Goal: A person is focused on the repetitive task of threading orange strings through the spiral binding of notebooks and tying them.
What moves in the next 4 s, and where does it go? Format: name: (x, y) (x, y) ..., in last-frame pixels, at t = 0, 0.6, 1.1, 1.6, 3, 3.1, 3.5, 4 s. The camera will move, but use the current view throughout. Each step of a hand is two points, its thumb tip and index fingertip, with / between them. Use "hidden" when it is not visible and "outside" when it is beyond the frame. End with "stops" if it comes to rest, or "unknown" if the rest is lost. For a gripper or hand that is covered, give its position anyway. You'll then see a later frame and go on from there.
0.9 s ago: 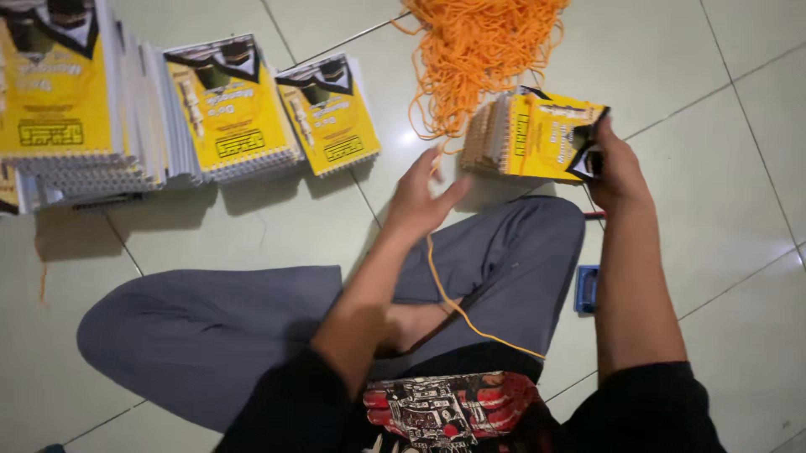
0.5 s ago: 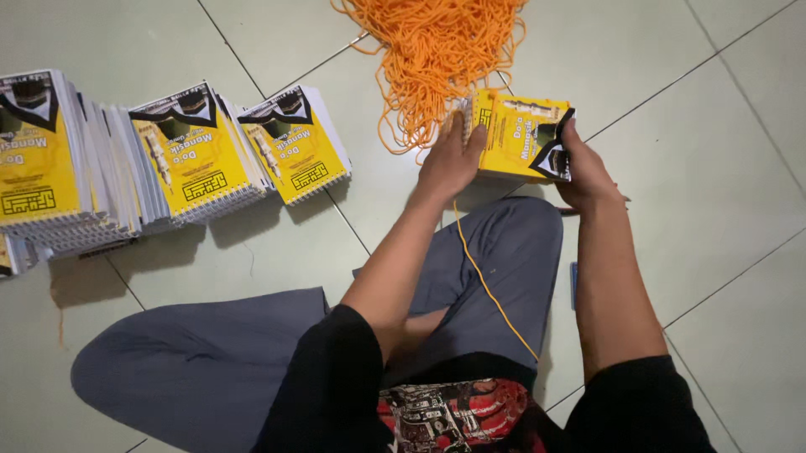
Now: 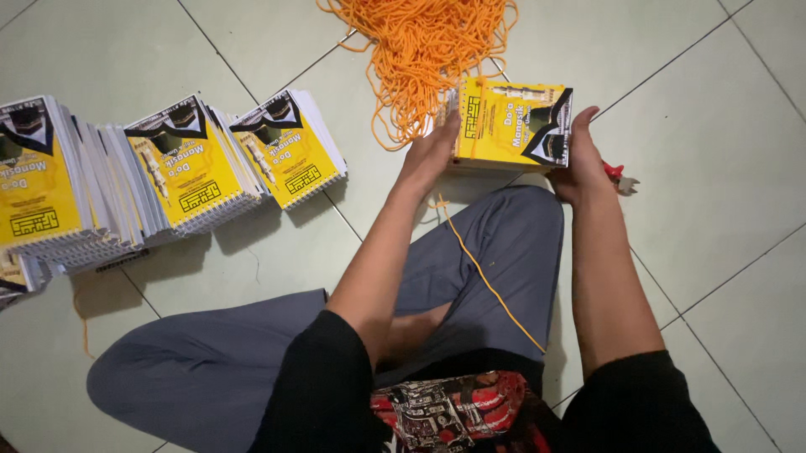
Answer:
left hand: (469, 112)/(453, 132) (446, 134)/(448, 134) (385, 233)/(396, 228) (384, 244)/(394, 238) (383, 245)/(393, 244) (383, 246)/(392, 245) (383, 247)/(394, 249) (392, 251)/(396, 252)
right hand: (600, 107)/(530, 123) (608, 114)/(537, 128) (610, 125)/(555, 131) (622, 135)/(557, 130) (624, 147)/(574, 128) (625, 150)/(577, 127) (625, 153)/(563, 131) (577, 144)/(586, 119)

